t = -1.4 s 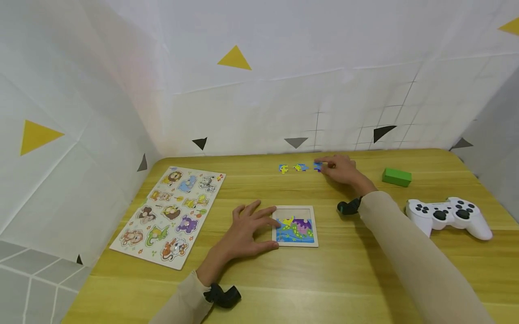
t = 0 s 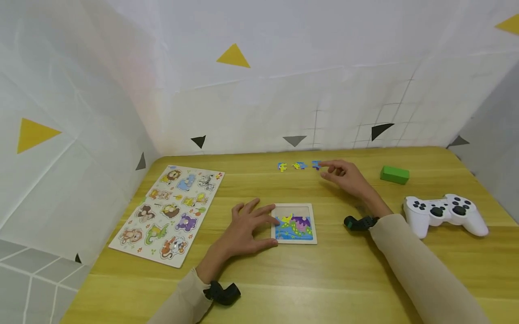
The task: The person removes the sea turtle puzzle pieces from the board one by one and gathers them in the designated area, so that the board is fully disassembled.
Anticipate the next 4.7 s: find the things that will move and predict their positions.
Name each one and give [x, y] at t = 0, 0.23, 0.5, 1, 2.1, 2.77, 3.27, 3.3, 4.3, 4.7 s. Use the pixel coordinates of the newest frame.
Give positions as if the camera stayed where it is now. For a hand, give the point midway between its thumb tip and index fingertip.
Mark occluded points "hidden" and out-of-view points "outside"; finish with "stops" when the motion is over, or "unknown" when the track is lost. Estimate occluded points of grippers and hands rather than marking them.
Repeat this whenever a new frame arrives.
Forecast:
right hand: [326, 169] [324, 174] [321, 179] [317, 189] [293, 219] [290, 222] stops

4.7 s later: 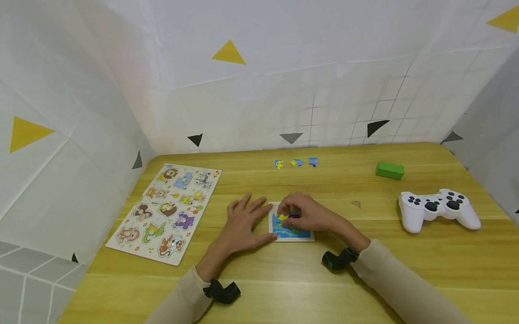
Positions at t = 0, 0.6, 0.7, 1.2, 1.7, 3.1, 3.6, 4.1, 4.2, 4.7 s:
blue and yellow puzzle piece: [280, 219] [279, 218] [279, 218] [277, 218] [279, 213] [286, 184] [286, 183] [283, 179] stops
right hand: [286, 220] [284, 219] [284, 218] [283, 219] [286, 212] [292, 182] [291, 184] [288, 179] stops

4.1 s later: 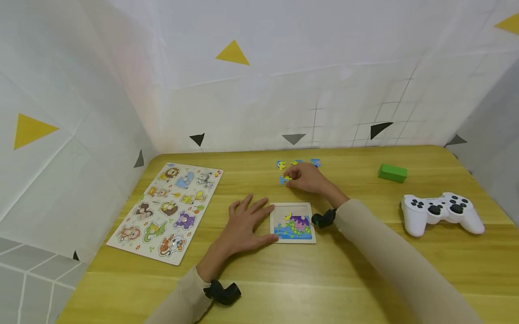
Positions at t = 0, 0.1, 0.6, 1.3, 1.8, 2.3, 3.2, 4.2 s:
right hand: [290, 180] [290, 179] [288, 177] [288, 177] [288, 177] [288, 176] [301, 183] [297, 218]

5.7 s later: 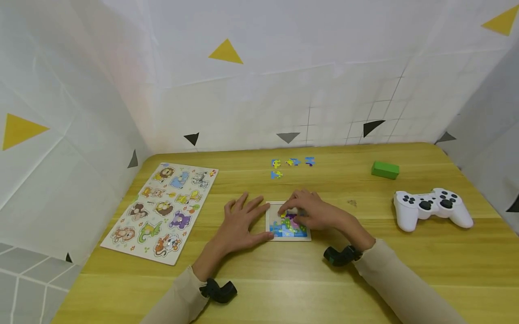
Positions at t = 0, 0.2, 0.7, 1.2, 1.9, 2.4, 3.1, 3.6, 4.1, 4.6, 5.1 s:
green, yellow and purple puzzle piece: [288, 220] [288, 220] [288, 219] [288, 220] [288, 218] [288, 217] [289, 215] [295, 203] [300, 191] [298, 186] [296, 181]
right hand: [293, 218] [291, 218] [289, 221] [289, 221] [290, 219] [290, 217] [291, 215] [299, 203] [305, 191] [303, 185] [301, 181]

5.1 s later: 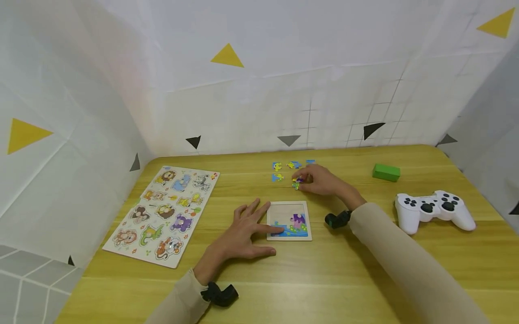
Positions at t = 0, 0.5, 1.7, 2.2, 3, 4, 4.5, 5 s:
right hand: [302, 184] [299, 179] [304, 181] [305, 201] [303, 217] stops

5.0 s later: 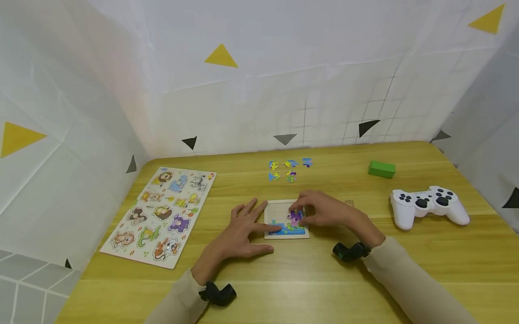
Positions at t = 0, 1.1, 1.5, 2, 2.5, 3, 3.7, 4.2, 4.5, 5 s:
purple and pink puzzle piece: [296, 216] [308, 197] [310, 193] [309, 185] [307, 181] [308, 179] [307, 175] stops
right hand: [299, 219] [313, 199] [315, 195] [314, 186] [313, 182] [314, 180] [314, 176] [313, 177] [305, 193] [293, 217]

